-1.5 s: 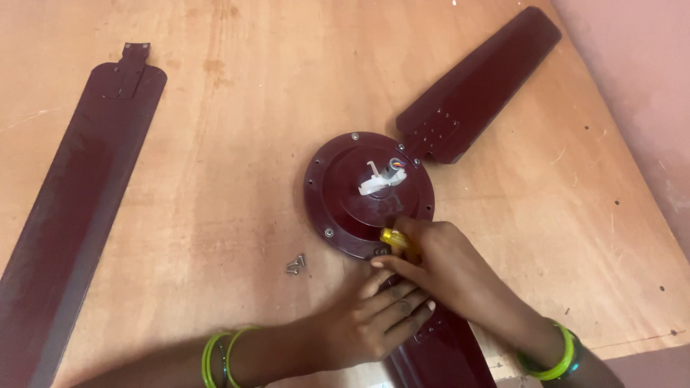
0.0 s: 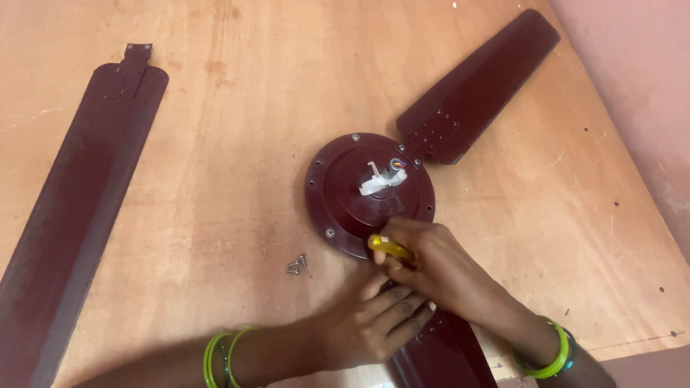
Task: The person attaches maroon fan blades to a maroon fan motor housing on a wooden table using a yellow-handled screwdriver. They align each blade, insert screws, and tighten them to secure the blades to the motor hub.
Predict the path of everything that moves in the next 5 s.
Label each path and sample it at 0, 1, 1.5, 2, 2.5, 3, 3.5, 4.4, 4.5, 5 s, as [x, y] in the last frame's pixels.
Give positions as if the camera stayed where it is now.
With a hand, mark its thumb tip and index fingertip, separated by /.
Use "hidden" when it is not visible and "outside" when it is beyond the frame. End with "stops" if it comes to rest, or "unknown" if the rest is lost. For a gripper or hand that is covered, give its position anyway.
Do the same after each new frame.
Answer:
right hand: [382, 266]/[381, 256] [386, 259]/[391, 252] [385, 262]/[393, 250] [383, 260]/[403, 250] [387, 254]/[393, 250] [395, 264]/[393, 257] [381, 252]/[397, 247] [384, 258]/[390, 245] [381, 258]/[401, 247] [390, 258]/[394, 250]

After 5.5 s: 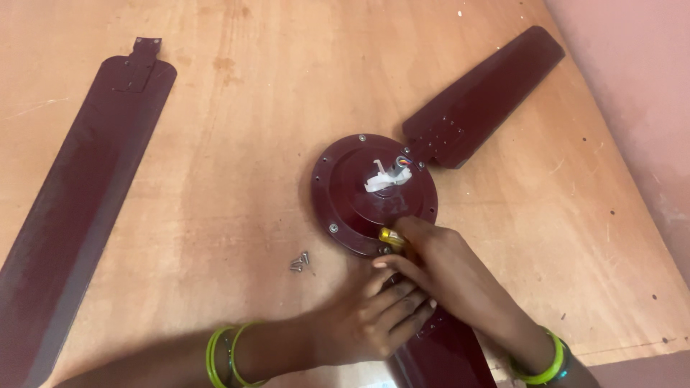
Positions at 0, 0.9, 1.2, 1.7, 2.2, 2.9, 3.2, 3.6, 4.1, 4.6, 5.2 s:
yellow-handled screwdriver: [394, 238] [377, 250] [393, 239] [383, 251] [382, 252] [380, 248] [377, 250] [375, 248] [391, 239] [385, 245] [375, 247]
right hand: [386, 260]/[405, 247] [396, 267]/[395, 253] [385, 253]/[403, 245] [400, 260]/[404, 252] [394, 259]/[398, 254] [388, 253]/[399, 250] [390, 258]/[395, 254] [393, 261]/[398, 252] [393, 264]/[382, 234] [377, 256]/[392, 252] [387, 259]/[395, 255]

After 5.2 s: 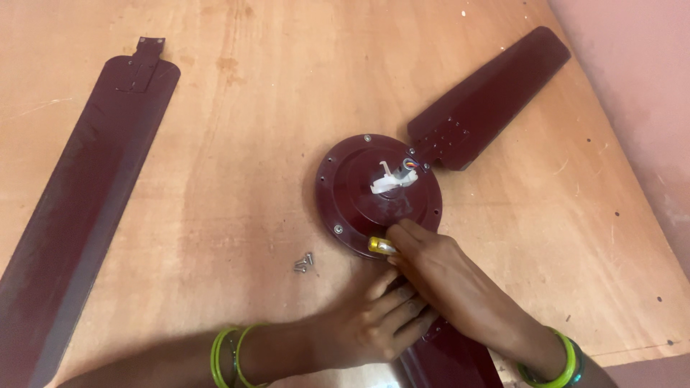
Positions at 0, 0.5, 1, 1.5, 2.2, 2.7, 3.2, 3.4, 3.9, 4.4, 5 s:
yellow-handled screwdriver: [382, 247] [395, 247] [395, 246] [381, 252] [403, 239] [406, 232] [314, 268] [297, 270] [343, 264] [506, 263] [458, 231]
maroon fan blade: [448, 361] [447, 355] [449, 361] [448, 361] [448, 359] [445, 358] [449, 379] [446, 383] outside outside [385, 293]
left hand: [408, 320]/[431, 308] [409, 314]/[428, 307] [407, 321]/[430, 308] [408, 317]/[432, 309] [410, 321]/[431, 308] [411, 321]/[431, 308] [403, 323]/[429, 317] [411, 325]/[429, 316] [394, 322]/[420, 314] [381, 265]/[391, 242] [231, 114]/[256, 72]
right hand: [393, 259]/[401, 255] [391, 260]/[388, 241] [391, 255]/[402, 250] [406, 269]/[403, 254] [395, 251]/[412, 245] [395, 245]/[393, 229] [335, 270]/[319, 259] [312, 268]/[306, 260] [367, 274]/[351, 257] [460, 276]/[469, 244] [424, 245]/[431, 240]

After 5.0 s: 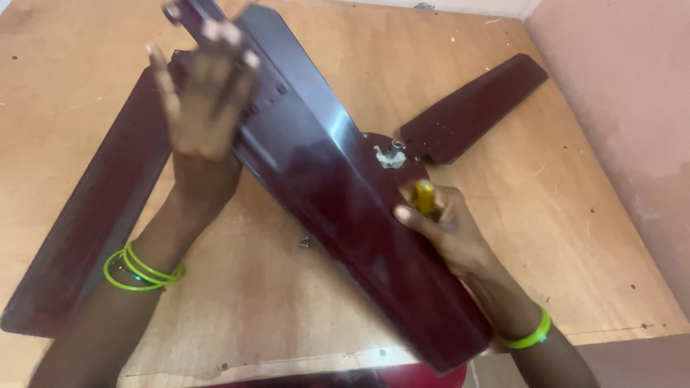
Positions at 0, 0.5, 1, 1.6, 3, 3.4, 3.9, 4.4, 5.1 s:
yellow-handled screwdriver: [425, 200] [325, 158] [251, 193] [427, 188] [431, 186] [433, 182] [442, 173] [429, 181] [412, 171]
maroon fan blade: [340, 199] [260, 182] [191, 215] [100, 206] [115, 157] stops
maroon fan motor housing with one fixed blade: [392, 168] [392, 168] [392, 168] [392, 168] [365, 172] [367, 173] [373, 177] [373, 178] [378, 187]
left hand: [234, 92]/[254, 59] [270, 155]/[202, 99] [245, 150]/[158, 86] [156, 159]/[102, 101] [342, 181]/[339, 131] [342, 186]/[341, 141] [330, 196]/[342, 161] [322, 192]/[342, 161] [328, 204]/[352, 175]
right hand: [396, 212]/[403, 210] [292, 156]/[296, 163] [207, 206]/[205, 179] [396, 184]/[389, 188] [409, 179]/[414, 175] [415, 171]/[413, 173] [421, 162]/[407, 165] [394, 177]/[411, 147] [388, 156]/[386, 165]

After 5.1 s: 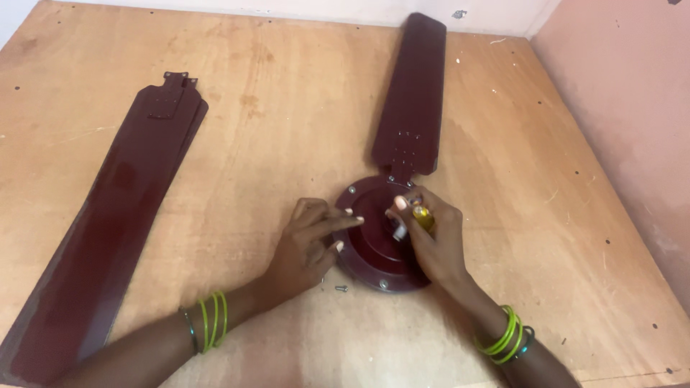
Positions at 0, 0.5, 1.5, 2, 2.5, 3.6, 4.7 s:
yellow-handled screwdriver: [423, 217] [442, 223] [446, 229] [443, 230] [451, 229] [406, 166] [346, 137]
maroon fan motor housing with one fixed blade: [386, 233] [409, 250] [410, 254] [410, 255] [415, 259] [385, 200] [386, 206]
left hand: [332, 249]/[358, 220] [347, 265]/[369, 251] [304, 196]/[307, 161] [314, 169]/[325, 138] [291, 195]/[298, 152] [257, 217]/[271, 200] [339, 169]/[343, 157]
right hand: [397, 201]/[395, 208] [411, 207]/[414, 228] [421, 208]/[424, 231] [421, 208]/[421, 232] [432, 203]/[429, 233] [382, 154]/[395, 153] [335, 138]/[342, 138]

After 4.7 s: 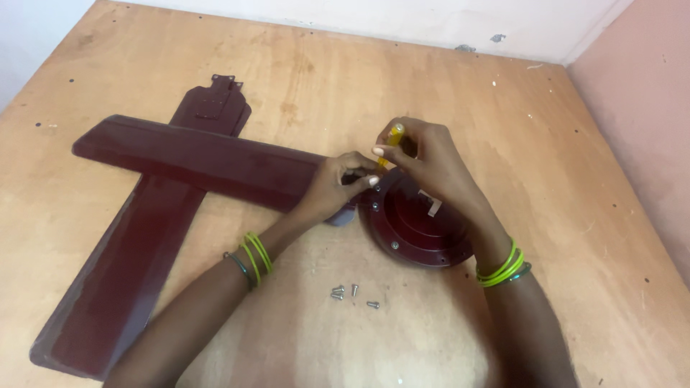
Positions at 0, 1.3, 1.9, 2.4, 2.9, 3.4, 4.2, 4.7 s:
right hand: [379, 148]/[385, 149] [374, 146]/[374, 118] [376, 145]/[374, 124] [390, 150]/[364, 120] [380, 136]/[402, 135] [376, 137]/[390, 131] [371, 144]/[384, 135] [370, 144]/[383, 135]

